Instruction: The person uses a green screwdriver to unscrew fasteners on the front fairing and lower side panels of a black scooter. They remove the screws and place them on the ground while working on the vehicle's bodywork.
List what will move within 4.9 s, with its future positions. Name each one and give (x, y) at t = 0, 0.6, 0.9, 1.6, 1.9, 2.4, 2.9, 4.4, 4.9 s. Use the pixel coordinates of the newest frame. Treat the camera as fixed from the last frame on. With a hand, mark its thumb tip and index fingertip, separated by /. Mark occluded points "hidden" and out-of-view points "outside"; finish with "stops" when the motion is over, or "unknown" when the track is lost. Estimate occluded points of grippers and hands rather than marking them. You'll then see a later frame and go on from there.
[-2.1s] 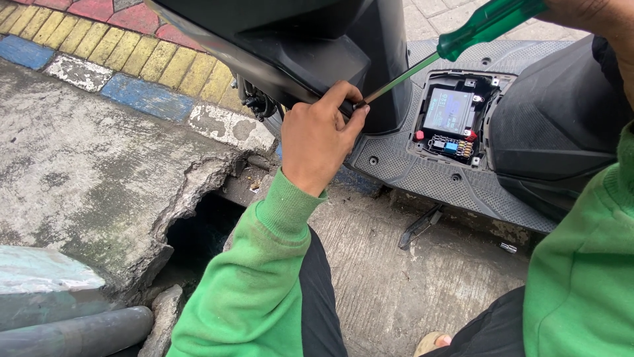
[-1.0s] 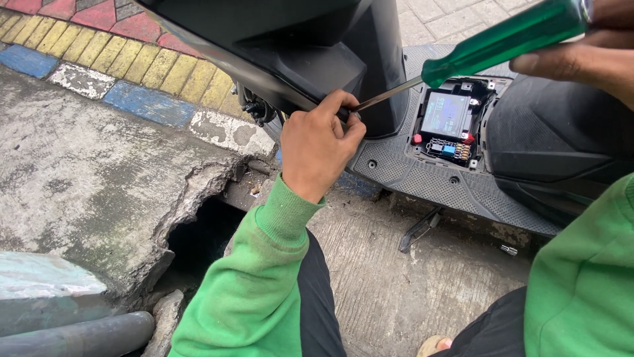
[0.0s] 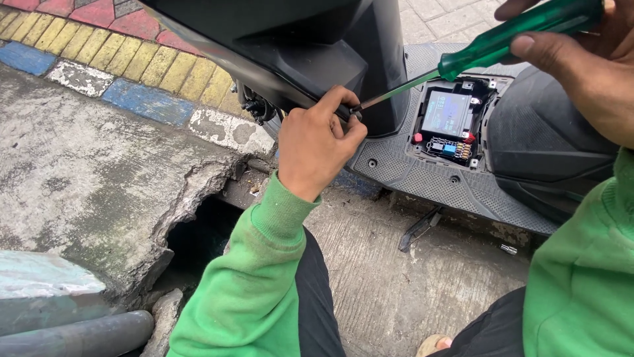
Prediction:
right hand: (514, 33)/(519, 12) (508, 53)/outside (502, 41)/(523, 1) (505, 57)/(524, 22) (511, 35)/(521, 7) (513, 47)/(512, 6) (527, 46)/outside (566, 63)/(550, 33) (563, 62)/(550, 22)

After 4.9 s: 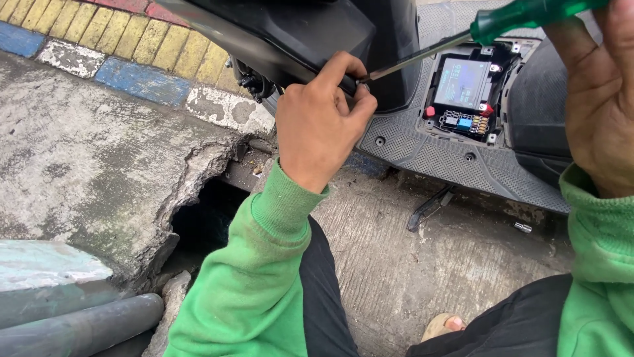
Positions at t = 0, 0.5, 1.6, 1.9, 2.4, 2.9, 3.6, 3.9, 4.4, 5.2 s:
green-handled screwdriver: (487, 27) (490, 20) (485, 26) (477, 33) (460, 49) (454, 53) (460, 47) (473, 58) (438, 131) (397, 190)
left hand: (361, 90)/(363, 84) (364, 85)/(359, 80) (357, 92)/(358, 80) (356, 91)/(359, 81) (357, 85)/(363, 83) (365, 85)/(358, 85) (364, 84)/(364, 81) (390, 99)/(385, 102) (397, 153)/(381, 130) (387, 174)/(379, 165)
right hand: (627, 9)/outside (627, 3)/outside outside outside (523, 19)/(519, 25) (506, 26)/(506, 30) (520, 18)/(518, 24) (535, 16)/(531, 27) (407, 146)/(404, 132) (393, 210)/(395, 206)

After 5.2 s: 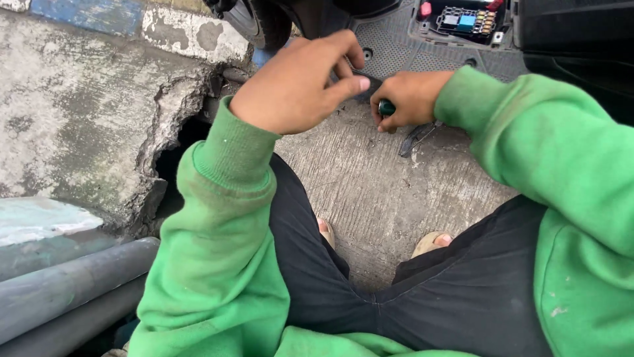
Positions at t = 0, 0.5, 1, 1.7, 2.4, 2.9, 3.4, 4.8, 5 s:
green-handled screwdriver: (385, 107) (365, 82) (376, 73) (449, 29) (401, 95) (396, 58) (387, 71) (381, 66) (379, 67)
left hand: (367, 82)/(358, 72) (345, 107)/(337, 87) (345, 100)/(335, 84) (421, 80)/(405, 94) (329, 106)/(311, 83) (336, 50)/(325, 46) (323, 52)/(308, 65) (319, 55)/(302, 71) (319, 52)/(303, 71)
right hand: (381, 130)/(383, 126) (355, 96)/(365, 84) (361, 88)/(370, 78) outside (407, 108)/(418, 103) (403, 76)/(415, 68) (402, 86)/(400, 75) (389, 78)/(389, 69) (388, 77)/(387, 67)

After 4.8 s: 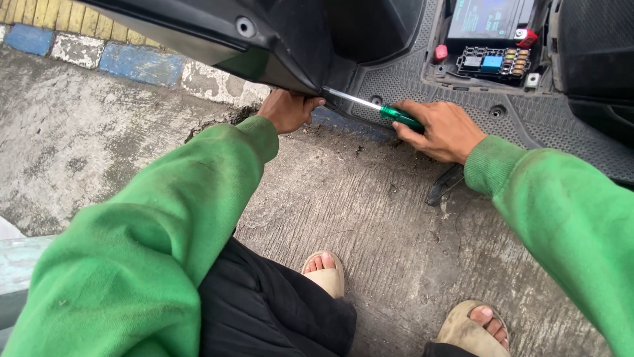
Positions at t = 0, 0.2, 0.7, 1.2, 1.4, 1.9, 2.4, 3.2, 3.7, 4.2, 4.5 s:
green-handled screwdriver: (387, 112) (386, 113) (385, 113) (387, 110) (388, 105) (389, 105) (390, 98) (395, 91) (395, 81) (393, 84) (391, 88)
left hand: (324, 101)/(309, 117) (324, 99)/(309, 117) (323, 97)/(311, 116) (328, 99)/(310, 112) (333, 101)/(317, 118) (336, 98)/(321, 115) (354, 97)/(338, 132) (365, 88)/(371, 87) (373, 84)/(371, 75) (357, 103)/(381, 81) (365, 91)/(376, 86)
right hand: (395, 126)/(398, 114) (394, 125)/(396, 113) (395, 126)/(393, 113) (394, 118)/(391, 107) (397, 111)/(392, 105) (394, 116)/(395, 103) (403, 108)/(394, 87) (410, 84)/(409, 68) (428, 58)/(417, 65) (422, 70)/(417, 59) (415, 82)/(417, 58)

